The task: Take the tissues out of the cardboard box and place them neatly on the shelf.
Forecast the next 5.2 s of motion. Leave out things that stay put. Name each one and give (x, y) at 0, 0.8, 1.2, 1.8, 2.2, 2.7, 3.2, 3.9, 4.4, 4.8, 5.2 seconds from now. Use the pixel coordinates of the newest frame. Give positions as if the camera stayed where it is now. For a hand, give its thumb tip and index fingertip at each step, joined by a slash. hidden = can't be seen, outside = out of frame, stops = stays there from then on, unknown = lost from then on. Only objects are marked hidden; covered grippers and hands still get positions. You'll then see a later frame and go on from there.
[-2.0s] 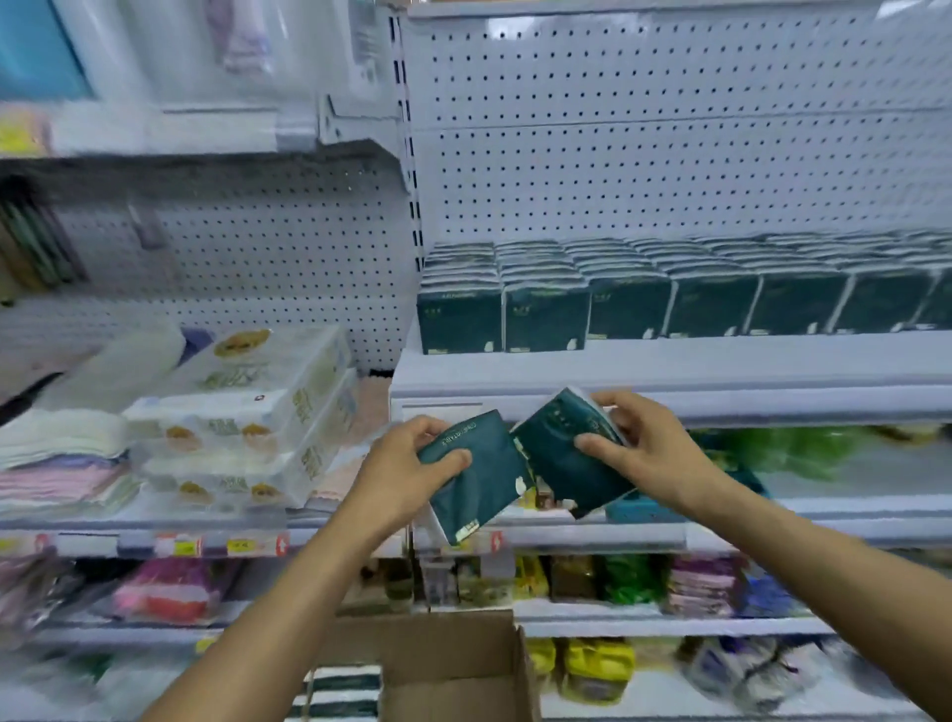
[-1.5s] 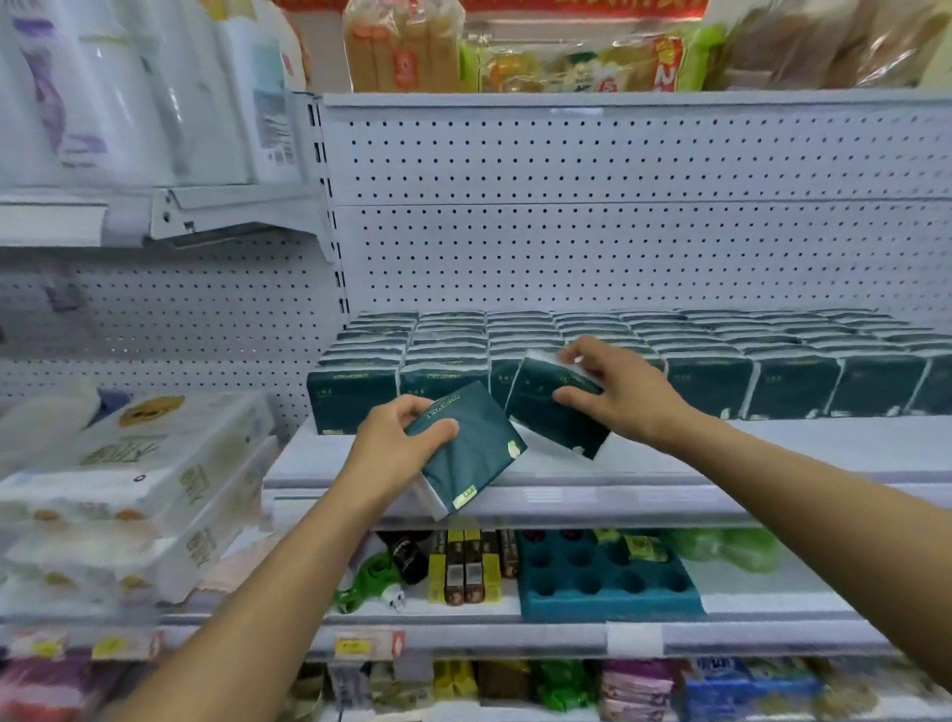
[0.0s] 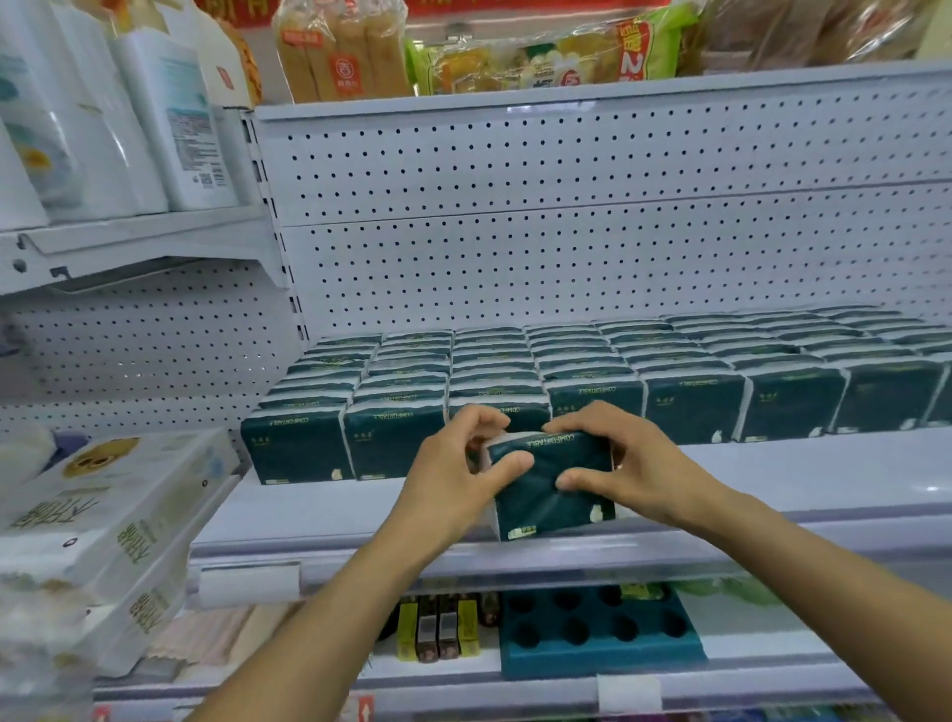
dark green tissue pack: (501, 415) (511, 435) (501, 437) stops
dark green tissue pack: (550, 484) (599, 431) stops
dark green tissue pack: hidden hidden hidden outside outside outside outside outside outside (879, 586) (780, 437)
dark green tissue pack: hidden hidden hidden outside outside outside outside outside outside (714, 616) (689, 494)
left hand: (531, 458)/(511, 428) (505, 440)/(498, 373) (514, 444)/(502, 373) outside outside outside outside outside (517, 719)/(527, 690) (637, 560)/(647, 554) (633, 452)/(640, 446)
right hand: (558, 481)/(545, 431) (614, 433)/(607, 388) (606, 434)/(608, 381) outside outside outside outside outside outside (915, 561)/(904, 521) (797, 420)/(789, 397)

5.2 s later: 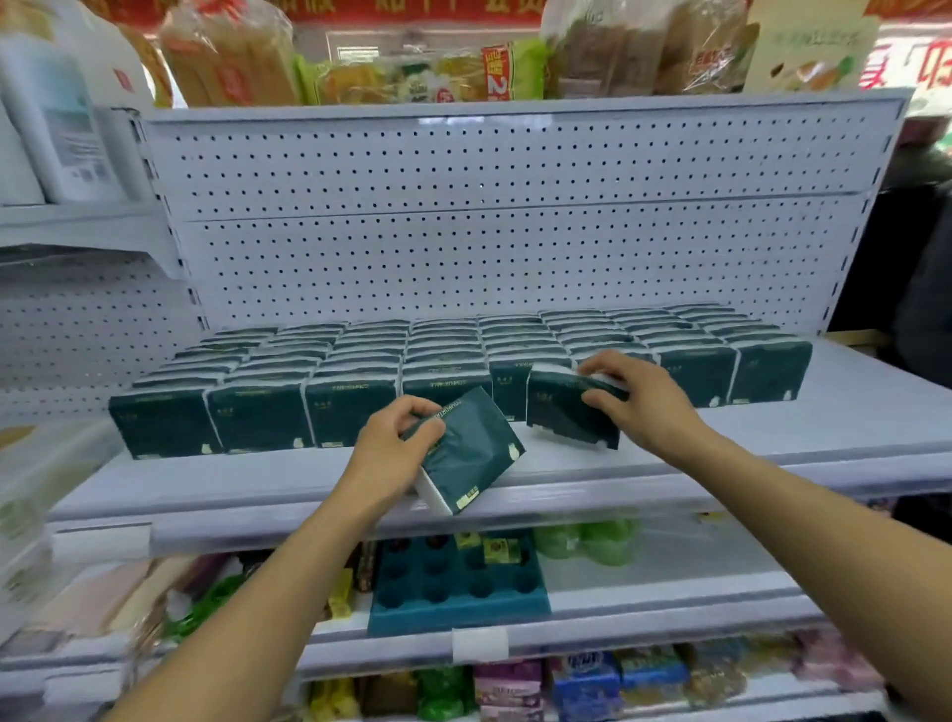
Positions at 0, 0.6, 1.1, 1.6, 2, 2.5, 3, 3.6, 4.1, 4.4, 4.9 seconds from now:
dark green tissue pack: (574, 406) (534, 399) stops
dark green tissue pack: (469, 448) (466, 444) (530, 442) (652, 409) (620, 395) (631, 391) stops
left hand: (439, 417)/(445, 412) (446, 413)/(451, 414) (516, 412)/(520, 405) (563, 431)/(544, 359) (541, 437)/(536, 365) (562, 419)/(542, 354) (468, 572)/(425, 512) outside outside outside outside
right hand: (585, 392)/(580, 373) (543, 405)/(539, 366) (526, 439)/(517, 377) (650, 421)/(646, 374) (619, 406)/(615, 362) (621, 400)/(618, 350) (514, 551)/(496, 492) outside outside outside outside

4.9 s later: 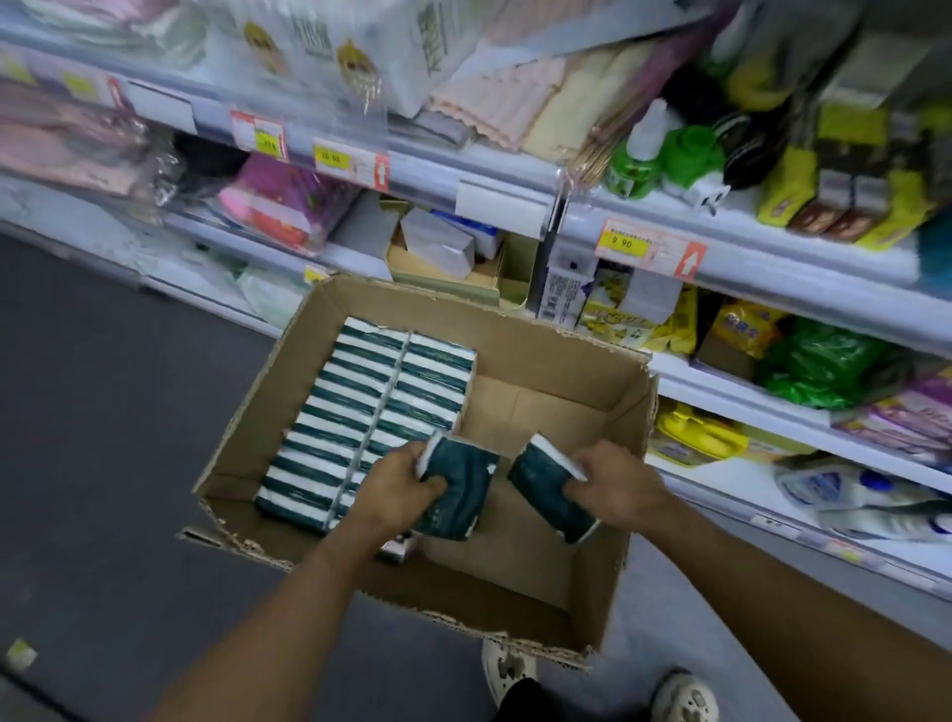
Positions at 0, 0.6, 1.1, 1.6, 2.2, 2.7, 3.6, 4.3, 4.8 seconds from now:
dark green tissue pack: (555, 487) (915, 395) outside hidden hidden hidden hidden hidden hidden
dark green tissue pack: (454, 485) (741, 391) hidden hidden hidden hidden hidden hidden hidden
left hand: (437, 482)/(442, 463) (713, 337)/(683, 327) unknown
right hand: (565, 483)/(570, 484) (943, 425)/(893, 415) outside unknown

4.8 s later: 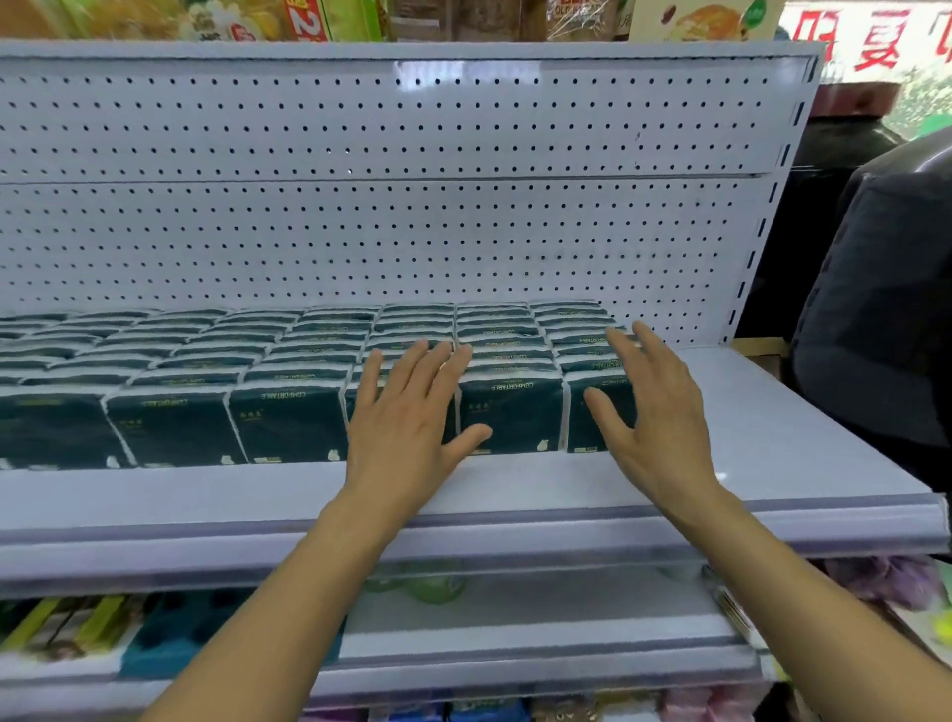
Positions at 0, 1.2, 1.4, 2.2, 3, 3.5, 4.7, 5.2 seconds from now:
left hand: (489, 420)/(458, 350) outside outside outside outside outside outside outside
right hand: (594, 388)/(614, 329) outside outside outside outside outside outside outside

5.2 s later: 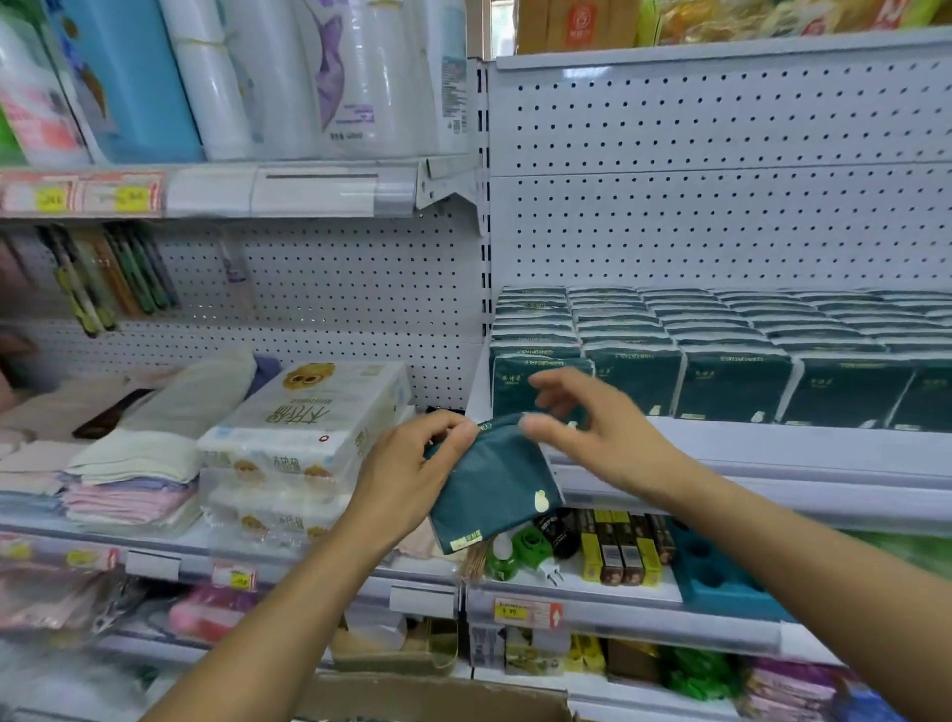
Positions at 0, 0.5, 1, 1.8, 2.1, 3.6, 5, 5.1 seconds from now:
dark green tissue pack: (492, 482) (659, 408) (638, 400) stops
dark green tissue pack: outside outside outside outside outside outside (810, 412) (814, 401)
dark green tissue pack: hidden hidden hidden hidden hidden outside (635, 518) (662, 494)
left hand: (471, 420)/(478, 435) (544, 396)/(498, 326) (538, 408)/(498, 332) (542, 408)/(508, 334) (489, 506)/(466, 437) outside (580, 473)/(573, 455) (607, 450)/(597, 431)
right hand: (523, 421)/(526, 385) (686, 398)/(699, 369) (662, 402)/(671, 367) (641, 394)/(659, 349) (562, 499)/(572, 434) outside (870, 403)/(868, 379) (869, 387)/(865, 369)

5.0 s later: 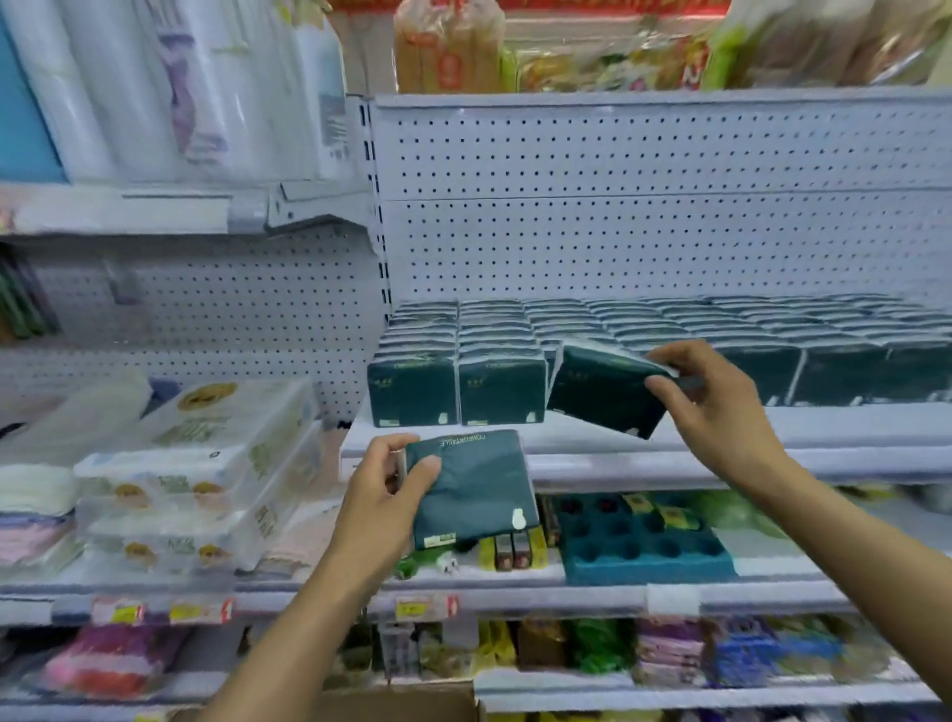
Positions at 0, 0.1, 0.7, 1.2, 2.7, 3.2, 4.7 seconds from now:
dark green tissue pack: (610, 389) (622, 381) (593, 389) stops
dark green tissue pack: (472, 487) (495, 465) (532, 427) (670, 396) (678, 389) stops
left hand: (431, 455)/(426, 440) (455, 433)/(448, 418) (502, 398)/(491, 382) (617, 364)/(609, 346) (616, 401)/(593, 344) (379, 635)/(369, 557) outside
right hand: (651, 379)/(649, 360) (659, 367)/(656, 353) (612, 382)/(617, 359) (661, 393)/(656, 363) (681, 377)/(680, 344) (434, 617)/(441, 559) outside

